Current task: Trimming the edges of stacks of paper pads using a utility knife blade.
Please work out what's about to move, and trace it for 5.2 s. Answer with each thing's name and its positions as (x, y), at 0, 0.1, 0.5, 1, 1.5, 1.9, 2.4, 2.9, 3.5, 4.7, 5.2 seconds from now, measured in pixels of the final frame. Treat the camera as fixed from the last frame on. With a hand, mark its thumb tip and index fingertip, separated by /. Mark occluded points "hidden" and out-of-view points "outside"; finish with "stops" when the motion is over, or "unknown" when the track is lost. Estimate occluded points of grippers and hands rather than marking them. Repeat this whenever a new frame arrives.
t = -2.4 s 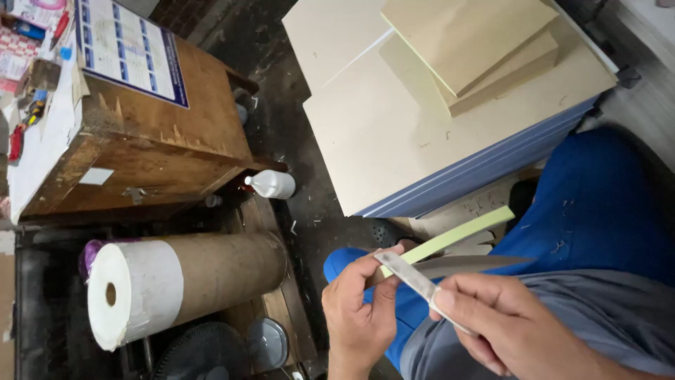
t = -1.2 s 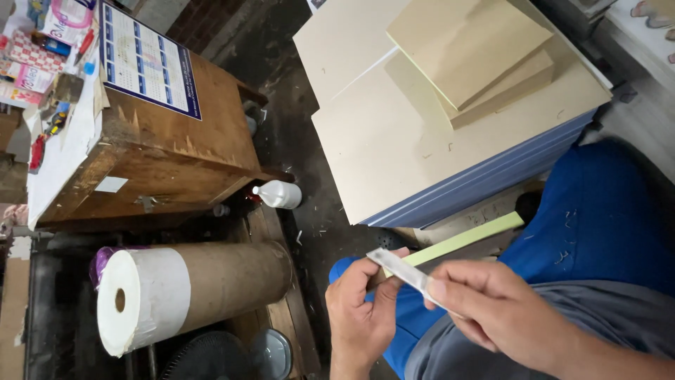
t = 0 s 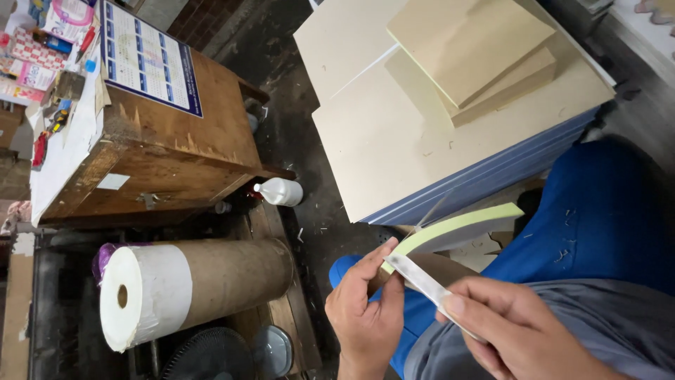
utility knife blade with white wrapped handle: (430, 289) (430, 289) (430, 292) (426, 288) (417, 274) (424, 280) (437, 244) (471, 177) (601, 260) hidden hidden
green paper pad with brown covers: (448, 232) (442, 232) (433, 233) (431, 233) (435, 231) (444, 229) (447, 228) (455, 264) (536, 299) outside outside
left hand: (396, 269)/(386, 250) (396, 268)/(387, 249) (394, 260)/(382, 249) (395, 265)/(380, 247) (413, 267)/(393, 252) (416, 266)/(398, 250) (421, 268)/(407, 254) (433, 268)/(415, 256) (446, 261)/(435, 238) outside outside
right hand: (454, 303)/(450, 317) (450, 305)/(448, 318) (446, 305)/(445, 321) (436, 303)/(438, 323) (432, 287)/(416, 301) (433, 297)/(422, 308) (442, 278)/(442, 246) (465, 211)/(464, 223) (575, 263)/(554, 264) unknown

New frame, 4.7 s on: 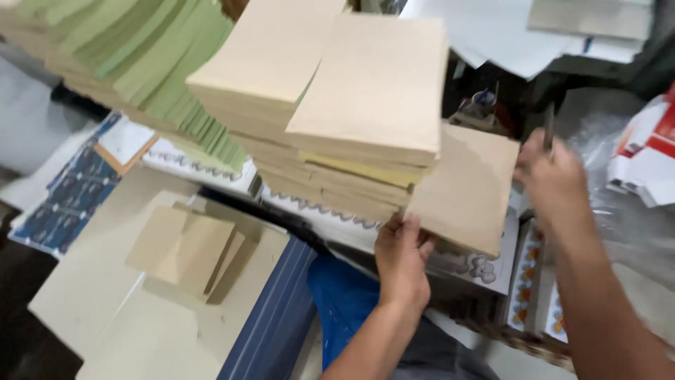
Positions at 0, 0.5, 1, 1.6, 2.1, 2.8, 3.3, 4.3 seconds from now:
utility knife blade with white wrapped handle: (548, 129) hidden hidden (366, 302) outside outside outside outside
green paper pad with brown covers: (464, 188) (437, 226) (437, 226) hidden hidden hidden hidden hidden
green paper pad with brown covers: (180, 249) (180, 249) (200, 227) (199, 241) outside outside outside outside
left hand: (416, 217)/(414, 211) (441, 248)/(422, 218) (258, 235)/(222, 216) (183, 266)/(174, 263) outside outside outside outside

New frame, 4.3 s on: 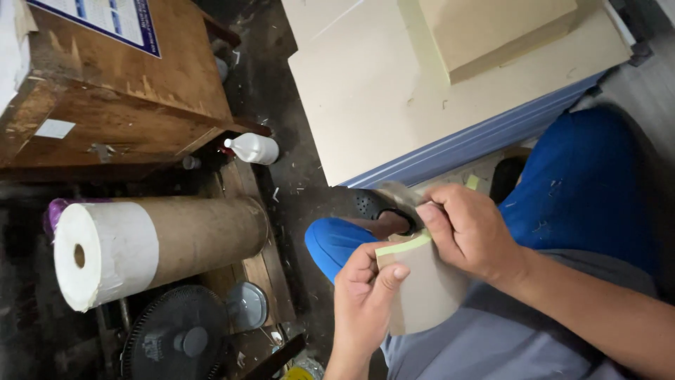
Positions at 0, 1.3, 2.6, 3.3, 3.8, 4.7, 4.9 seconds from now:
utility knife blade with white wrapped handle: (406, 197) (414, 271) (409, 266) (405, 268) (399, 264) (422, 283) (417, 288)
green paper pad with brown covers: (426, 264) (395, 211) (403, 219) (408, 216) (407, 216) (377, 223) (380, 218)
left hand: (404, 265)/(401, 249) (379, 254)/(369, 234) (390, 262)/(381, 239) (391, 264)/(385, 237) (393, 263)/(381, 236) (380, 258)/(360, 241) (377, 257)/(357, 242)
right hand: (425, 210)/(430, 201) (431, 281)/(428, 294) (429, 276)/(423, 288) (425, 278)/(417, 289) (414, 272)/(408, 291) (434, 300)/(434, 307) (429, 302)/(430, 312)

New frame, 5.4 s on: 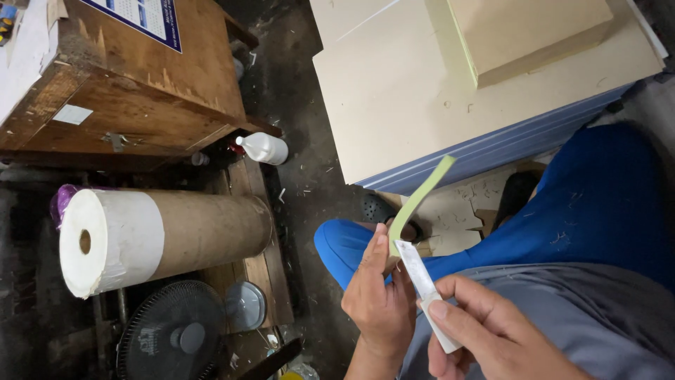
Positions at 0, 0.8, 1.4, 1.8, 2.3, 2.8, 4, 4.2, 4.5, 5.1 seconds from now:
utility knife blade with white wrapped handle: (425, 290) (422, 284) (418, 265) (425, 274) (439, 249) (430, 252) (458, 277) (463, 282) (459, 175) (488, 145)
green paper pad with brown covers: (411, 207) (415, 209) (428, 211) (429, 211) (460, 226) (459, 222) (416, 237) (416, 247) (412, 273) (395, 254)
left hand: (400, 252)/(379, 235) (405, 252)/(384, 233) (410, 257)/(398, 237) (415, 261)/(396, 236) (421, 266)/(410, 248) (422, 262)/(414, 244) (406, 267)/(400, 245) (396, 269)/(393, 250) (359, 286)/(339, 247) (347, 282)/(333, 255)
right hand: (435, 308)/(432, 314) (426, 300)/(420, 310) (424, 278)/(411, 293) (431, 288)/(422, 302) (461, 253)/(464, 278) (450, 257)/(445, 283) (445, 247)/(434, 208) (424, 260)/(410, 242) (407, 206)/(397, 215) (464, 182)/(496, 146)

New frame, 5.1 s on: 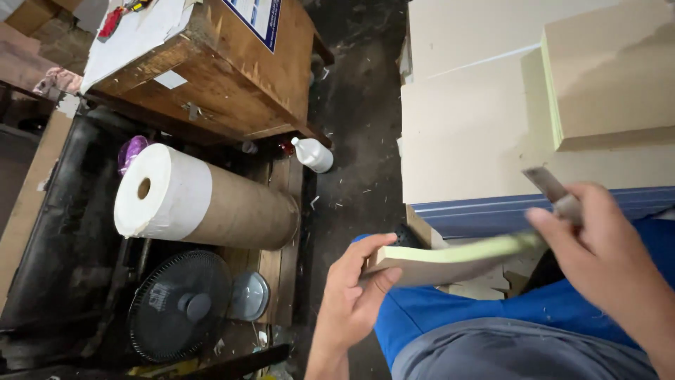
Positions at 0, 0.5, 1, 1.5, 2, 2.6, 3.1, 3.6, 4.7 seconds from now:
utility knife blade with white wrapped handle: (556, 194) (446, 272) (441, 259) (431, 256) (433, 259) (435, 270) (450, 271) (449, 280) (443, 306)
green paper pad with brown covers: (454, 260) (436, 241) (446, 232) (464, 244) (461, 245) (461, 244) (463, 250) (456, 239) (447, 228)
left hand: (401, 272)/(395, 244) (398, 260)/(398, 248) (406, 263)/(402, 245) (419, 269)/(417, 251) (418, 269)/(415, 253) (418, 266)/(421, 249) (419, 268)/(419, 251) (415, 262)/(414, 243) (408, 262)/(404, 235)
right hand: (523, 220)/(561, 198) (464, 283)/(455, 293) (459, 264)/(447, 278) (447, 259)/(435, 275) (453, 269)/(441, 284) (454, 281)/(442, 296) (473, 279)/(462, 291) (466, 290)/(454, 302) (450, 318)/(441, 324)

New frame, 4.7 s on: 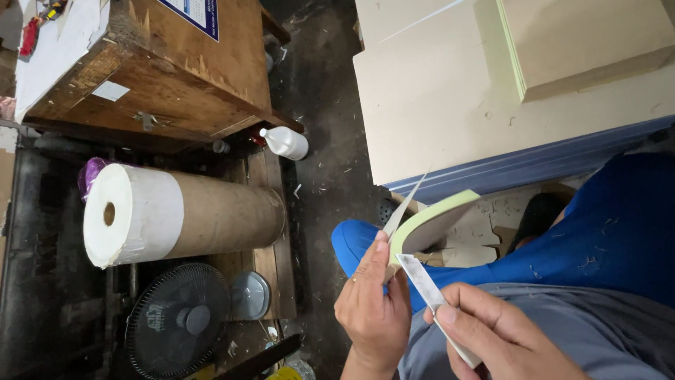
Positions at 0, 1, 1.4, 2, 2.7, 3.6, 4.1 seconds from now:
utility knife blade with white wrapped handle: (435, 302) (420, 276) (419, 270) (428, 270) (443, 257) (445, 282) (473, 250)
green paper pad with brown covers: (424, 222) (429, 221) (436, 224) (432, 226) (457, 228) (466, 236) (445, 236)
left hand: (390, 264)/(379, 238) (412, 265)/(395, 244) (412, 264)/(397, 241) (416, 264)/(405, 242) (415, 267)/(409, 247) (414, 266)/(416, 245) (415, 262)/(412, 240)
right hand: (444, 314)/(436, 320) (426, 283)/(412, 293) (425, 281)/(412, 296) (432, 274)/(422, 296) (463, 257)/(449, 279) (462, 281)/(455, 304) (486, 280)/(478, 291)

